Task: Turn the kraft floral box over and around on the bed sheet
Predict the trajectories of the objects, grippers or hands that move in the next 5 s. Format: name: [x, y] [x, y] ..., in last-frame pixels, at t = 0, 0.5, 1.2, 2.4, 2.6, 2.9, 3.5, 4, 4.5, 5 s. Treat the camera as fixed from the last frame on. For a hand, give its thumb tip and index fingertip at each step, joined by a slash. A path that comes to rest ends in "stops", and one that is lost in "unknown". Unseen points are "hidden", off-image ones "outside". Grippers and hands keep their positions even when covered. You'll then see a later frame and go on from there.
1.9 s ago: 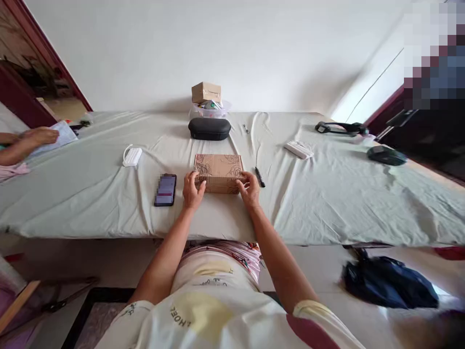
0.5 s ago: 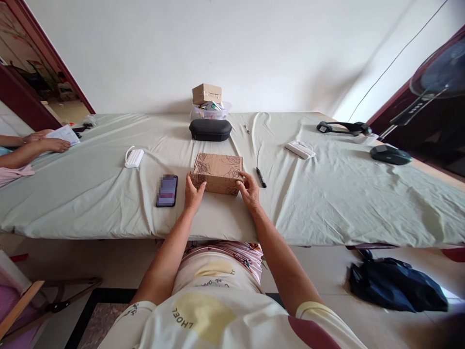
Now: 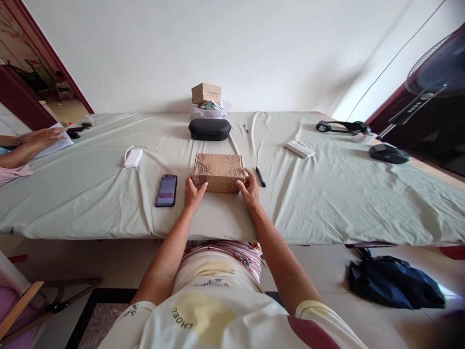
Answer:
kraft floral cardboard box: [219, 173] [218, 174] [218, 174] [222, 160] [223, 161] [218, 168] [221, 170] stops
left hand: [206, 183]/[194, 176] [208, 184]/[196, 170] [207, 183]/[195, 171] [213, 188]/[200, 170] [212, 185]/[203, 172] [207, 184]/[207, 175] [208, 187]/[194, 169] stops
right hand: [238, 179]/[242, 169] [233, 183]/[238, 170] [236, 181]/[238, 172] [223, 188]/[223, 194] [222, 189]/[224, 195] [245, 176]/[251, 170] [242, 177]/[244, 175] [245, 176]/[245, 175] stops

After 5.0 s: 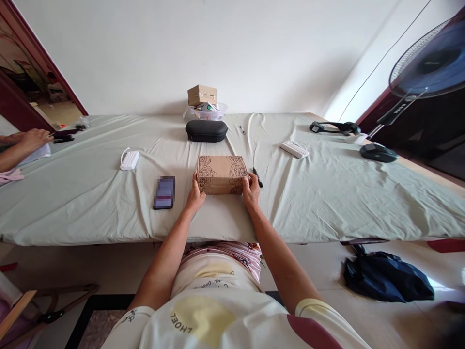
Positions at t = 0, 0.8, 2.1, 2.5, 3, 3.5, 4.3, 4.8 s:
kraft floral cardboard box: [221, 174] [223, 174] [217, 173] [218, 173] [217, 172] [207, 164] [222, 165] [223, 171]
left hand: [203, 192]/[194, 171] [204, 192]/[200, 170] [199, 190]/[192, 175] [200, 190]/[194, 174] [199, 186]/[190, 173] [211, 190]/[206, 183] [210, 185]/[200, 171] [217, 190]/[196, 169]
right hand: [244, 177]/[245, 174] [243, 177]/[245, 170] [236, 180]/[238, 171] [237, 179]/[238, 171] [237, 180]/[239, 172] [228, 184]/[229, 178] [225, 188]/[229, 193] [224, 188]/[225, 178]

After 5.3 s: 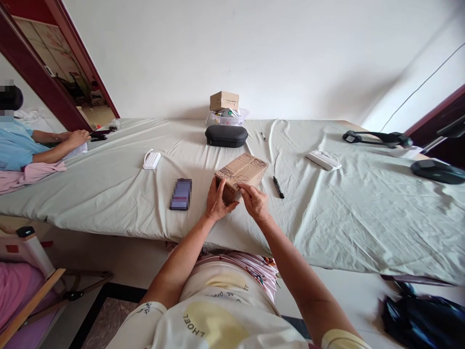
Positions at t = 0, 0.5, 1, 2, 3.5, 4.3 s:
left hand: [239, 203]/[223, 178] [225, 195]/[213, 174] [220, 197]/[214, 182] [215, 189]/[212, 183] [214, 190]/[212, 188] [221, 191]/[213, 190]
right hand: [241, 189]/[237, 185] [256, 188]/[257, 190] [254, 195]/[257, 192] [258, 188]/[263, 178] [251, 193]/[258, 195] [252, 191]/[261, 186]

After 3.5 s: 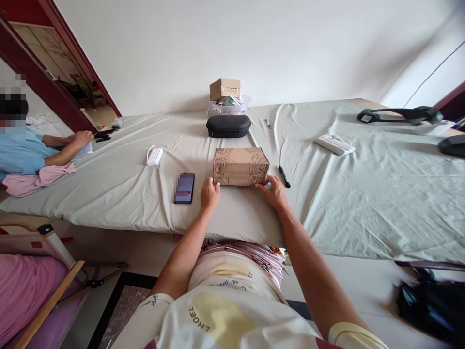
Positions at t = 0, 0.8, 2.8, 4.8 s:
right hand: [255, 183]/[263, 184] [256, 180]/[265, 175] unknown

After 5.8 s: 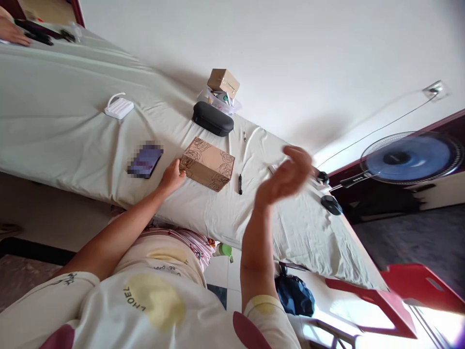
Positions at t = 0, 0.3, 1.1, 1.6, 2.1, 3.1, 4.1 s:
left hand: [182, 172]/[181, 162] [182, 172]/[182, 162] [182, 171]/[184, 165] [184, 168]/[183, 166] [187, 168]/[185, 167] [189, 175]/[191, 169] [189, 167]/[183, 155]
right hand: [277, 164]/[276, 145] [220, 180]/[223, 169] [226, 179]/[227, 171] [230, 179]/[230, 171] [229, 180]/[230, 171] [210, 185]/[209, 184] [226, 180]/[228, 174]

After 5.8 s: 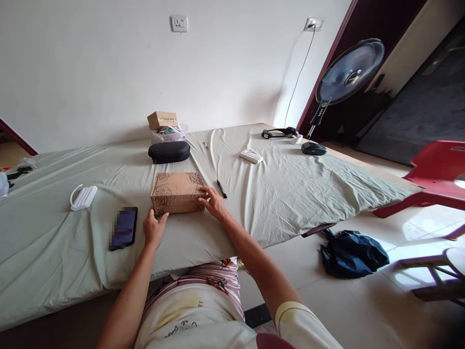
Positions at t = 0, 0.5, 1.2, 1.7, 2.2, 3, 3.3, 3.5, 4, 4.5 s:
kraft floral cardboard box: [177, 193] [168, 187] [172, 187] [184, 186] [178, 193] [178, 192] [180, 192] [181, 193] [177, 187] [170, 185]
left hand: [166, 213]/[159, 209] [173, 213]/[168, 210] [176, 216]/[163, 206] [167, 212]/[160, 201] [162, 211]/[150, 201] [166, 212]/[159, 208] [166, 212]/[161, 206] [165, 211]/[156, 201] [173, 212]/[169, 208] [173, 213]/[166, 205]
right hand: [198, 198]/[199, 190] [193, 203]/[195, 198] [185, 216]/[191, 212] [208, 191]/[204, 188] [198, 198]/[201, 192] [199, 204]/[200, 191] [198, 201]/[204, 183] [201, 197]/[203, 184] [202, 195]/[201, 188] [190, 209]/[192, 204]

